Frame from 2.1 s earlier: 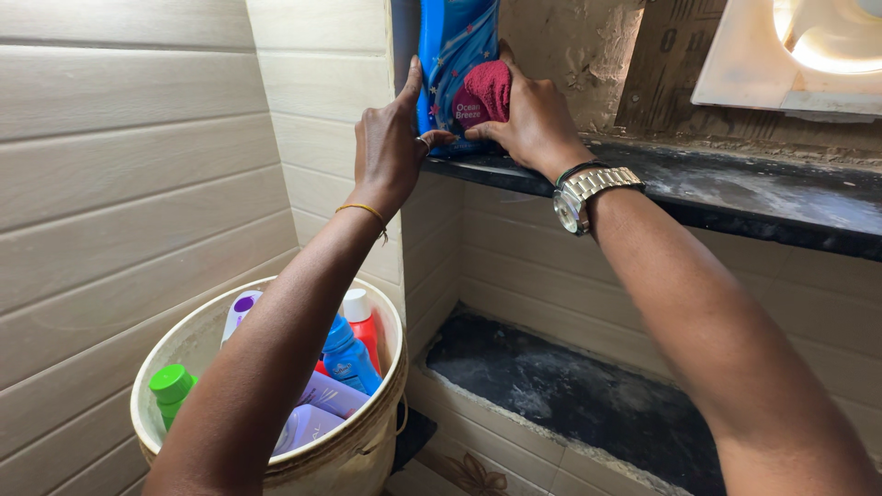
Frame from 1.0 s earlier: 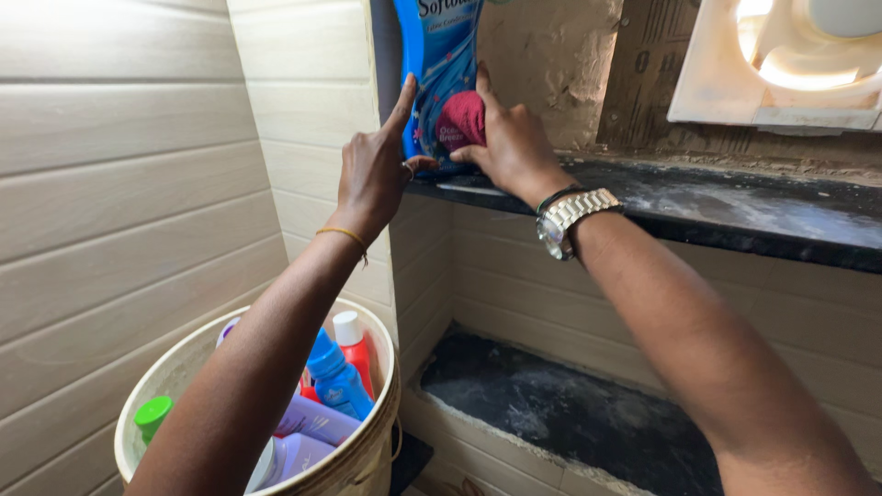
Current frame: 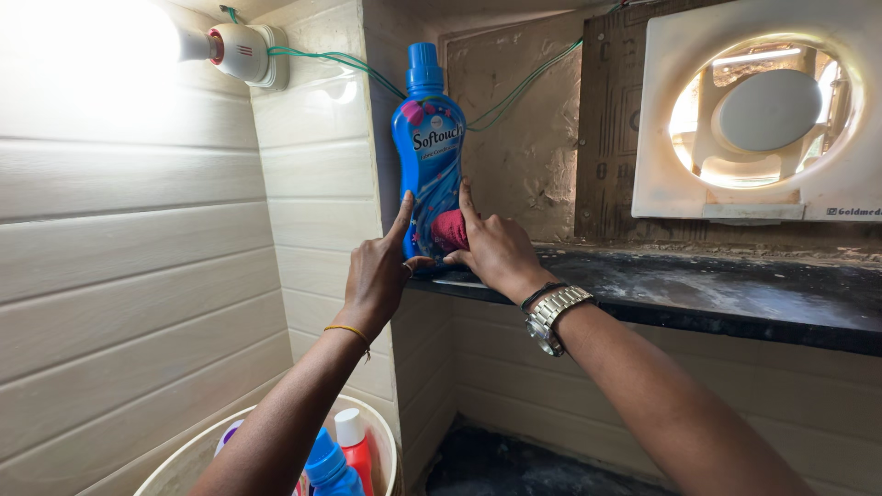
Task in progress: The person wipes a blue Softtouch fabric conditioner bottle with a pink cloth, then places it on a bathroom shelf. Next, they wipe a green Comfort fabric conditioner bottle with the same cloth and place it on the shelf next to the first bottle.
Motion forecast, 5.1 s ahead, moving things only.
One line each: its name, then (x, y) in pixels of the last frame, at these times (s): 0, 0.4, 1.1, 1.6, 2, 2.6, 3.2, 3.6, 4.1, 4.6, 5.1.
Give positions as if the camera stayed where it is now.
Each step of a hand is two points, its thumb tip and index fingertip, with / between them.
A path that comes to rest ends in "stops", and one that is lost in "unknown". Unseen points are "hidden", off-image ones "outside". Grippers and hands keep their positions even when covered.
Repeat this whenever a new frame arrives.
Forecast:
blue Softouch fabric conditioner bottle: (430, 168) (430, 168) (430, 171) (431, 173) (430, 173) (431, 174) (429, 171) (432, 173) (431, 171) (431, 172) (428, 221)
left hand: (433, 264)/(405, 189) (432, 264)/(408, 189) (431, 265)/(408, 190) (431, 266)/(408, 192) (430, 267)/(408, 194) (430, 268)/(406, 193) (429, 268)/(405, 193) (429, 270)/(406, 196) (428, 274)/(404, 197) (426, 271)/(405, 196) (368, 287)/(380, 285)
right hand: (446, 261)/(469, 173) (445, 259)/(473, 172) (448, 263)/(472, 177) (447, 262)/(471, 175) (447, 264)/(471, 177) (447, 265)/(471, 178) (447, 264)/(471, 178) (443, 251)/(473, 189) (443, 255)/(470, 193) (448, 253)/(471, 192) (483, 258)/(473, 225)

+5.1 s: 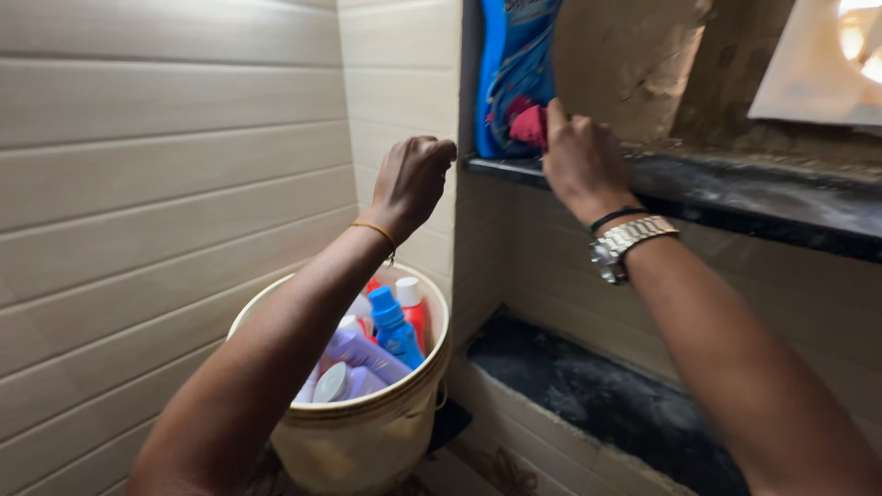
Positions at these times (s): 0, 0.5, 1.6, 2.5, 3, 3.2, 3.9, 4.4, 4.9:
pink cloth: (529, 125) (505, 191) (381, 289) (376, 294) (380, 292) (381, 292) (385, 302) (412, 283) (515, 306)
green Comfort fabric conditioner bottle: (252, 334) (252, 334) (234, 363) (225, 345) (208, 309) (196, 300) (174, 252) (285, 261) (434, 311)
left hand: (436, 162)/(448, 161) (383, 213)/(363, 210) (268, 323)/(242, 323) (242, 332)/(258, 294) (224, 260)/(241, 212) (215, 249)/(234, 197) (203, 186)/(220, 118) (307, 181)/(313, 100) (502, 207)/(511, 116)
right hand: (560, 144)/(555, 106) (524, 186)/(505, 150) (382, 302)/(364, 261) (386, 303)/(367, 266) (384, 303)/(371, 265) (386, 305)/(372, 266) (389, 318)/(375, 275) (403, 278)/(403, 242) (439, 325)/(471, 251)

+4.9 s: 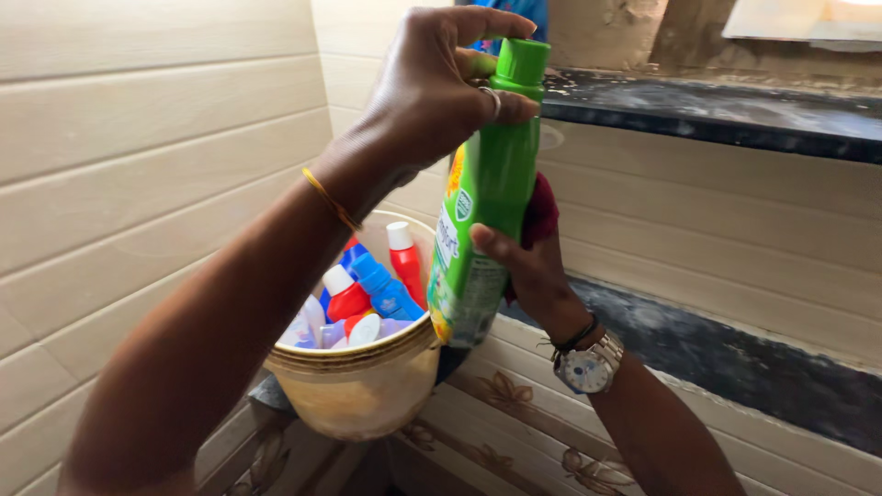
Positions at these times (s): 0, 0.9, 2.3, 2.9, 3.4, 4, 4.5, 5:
pink cloth: (542, 209) (638, 335) (544, 307) (548, 366) (636, 267) (644, 264) (628, 275) (613, 283)
green Comfort fabric conditioner bottle: (485, 207) (587, 370) (532, 328) (553, 318) (583, 371) (580, 384) (575, 402) (566, 395)
left hand: (536, 108)/(540, 20) (587, 448)/(586, 408) (548, 406)/(509, 341) (565, 398)/(519, 339) (578, 437)/(577, 380) (575, 439)/(567, 383) (575, 457)/(558, 401) (554, 443)/(565, 409)
right hand: (477, 231)/(493, 168) (632, 355)/(570, 335) (520, 320)/(513, 288) (527, 380)/(515, 354) (644, 273)/(617, 223) (611, 267)/(596, 251) (598, 276)/(581, 284) (633, 272)/(573, 254)

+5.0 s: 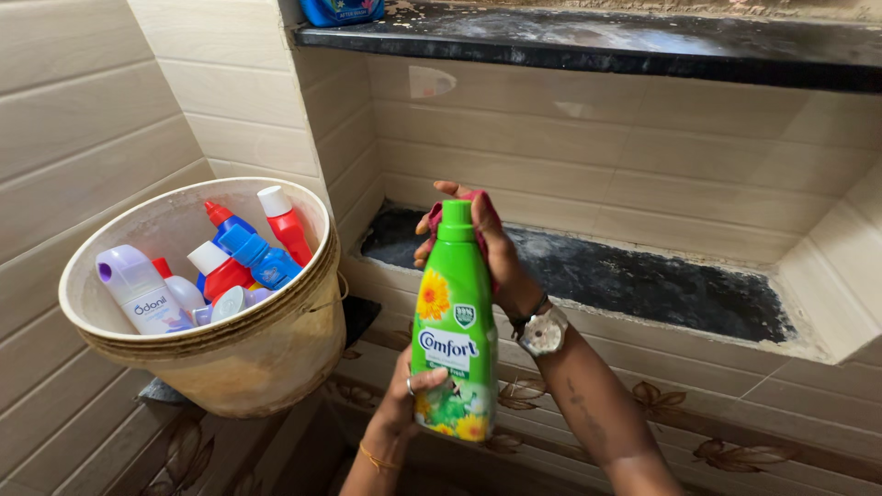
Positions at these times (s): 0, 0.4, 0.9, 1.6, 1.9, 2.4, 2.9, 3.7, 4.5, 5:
pink cloth: (475, 215) (430, 273) (432, 292) (448, 316) (460, 279) (476, 327) (468, 343) (476, 331) (450, 340) (464, 332)
green Comfort fabric conditioner bottle: (453, 328) (409, 275) (400, 263) (405, 245) (426, 246) (423, 241) (412, 244) (417, 276) (438, 298) (428, 305)
left hand: (441, 374)/(457, 341) (426, 320)/(400, 288) (374, 298)/(396, 276) (375, 274)/(411, 255) (392, 274)/(424, 257) (400, 267)/(424, 253) (423, 278)/(439, 258) (390, 289)/(433, 275) (391, 310)/(443, 296) (377, 300)/(440, 291)
right hand: (486, 201)/(438, 191) (436, 272)/(440, 214) (418, 313)/(421, 260) (445, 322)/(445, 271) (461, 279)/(460, 228) (475, 329)/(481, 280) (462, 355)/(513, 317) (467, 345)/(487, 297) (443, 354)/(458, 307) (458, 353)/(468, 298)

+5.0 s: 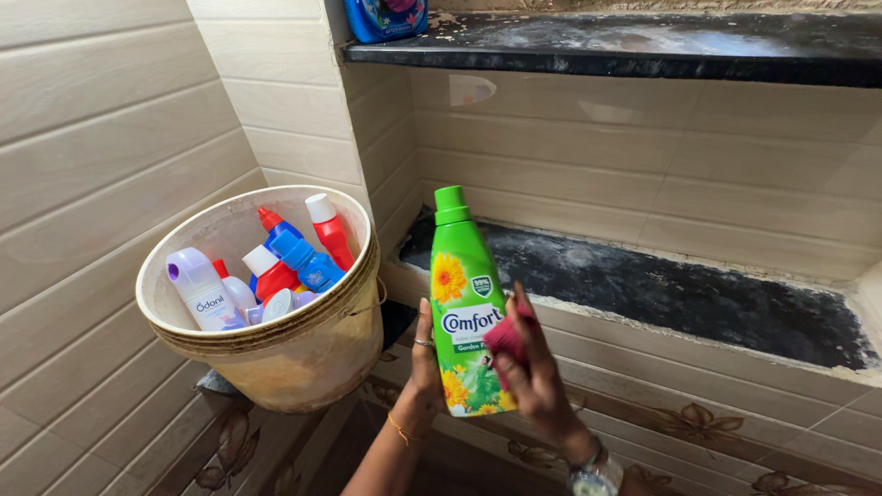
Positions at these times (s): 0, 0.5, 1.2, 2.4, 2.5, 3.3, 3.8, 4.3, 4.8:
pink cloth: (506, 338) (513, 289) (534, 260) (506, 253) (507, 262) (537, 291) (507, 343) (512, 317) (518, 373)
green Comfort fabric conditioner bottle: (469, 310) (488, 325) (502, 349) (489, 353) (487, 353) (501, 337) (464, 306) (495, 326) (462, 297)
left hand: (420, 303)/(481, 297) (439, 316)/(490, 311) (476, 353)/(513, 348) (476, 373)/(493, 345) (462, 369)/(496, 346) (486, 347)/(478, 324) (454, 326)/(456, 298) (470, 336)/(483, 301) (428, 306)/(465, 294)
right hand: (499, 359)/(510, 304) (511, 305)/(524, 250) (533, 258)/(513, 216) (482, 290)/(471, 229) (492, 294)/(463, 238) (504, 308)/(520, 251) (493, 373)/(491, 309) (507, 315)/(505, 263) (517, 378)/(510, 331)

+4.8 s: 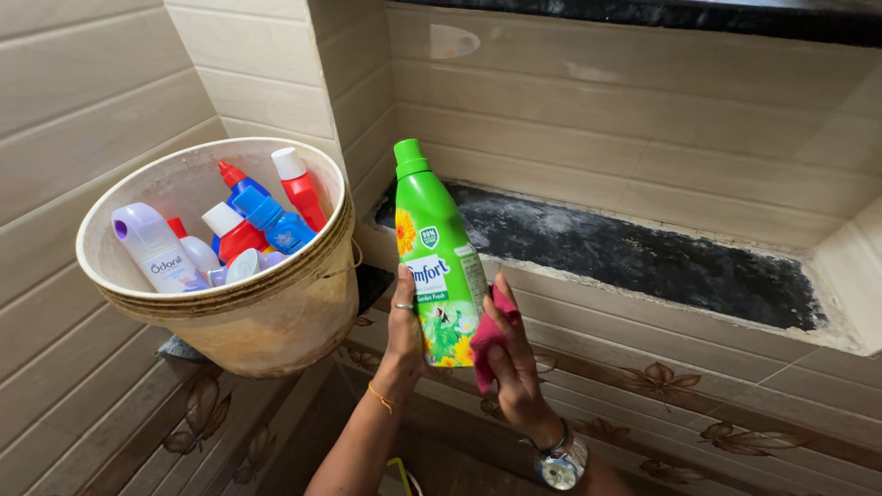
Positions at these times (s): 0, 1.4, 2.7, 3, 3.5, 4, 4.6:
pink cloth: (491, 336) (470, 336) (472, 289) (494, 272) (502, 278) (464, 226) (440, 257)
green Comfort fabric conditioner bottle: (436, 262) (447, 258) (450, 309) (459, 342) (461, 354) (445, 293) (426, 283)
left hand: (400, 270)/(438, 259) (411, 254)/(457, 252) (418, 311)/(455, 291) (424, 321)/(478, 328) (461, 359)/(500, 374) (400, 327)/(434, 307) (385, 305)/(435, 294)
right hand: (489, 341)/(483, 294) (462, 343)/(480, 319) (470, 303)/(483, 242) (497, 265)/(471, 237) (494, 279)/(463, 270) (450, 225)/(443, 224) (427, 276)/(433, 220)

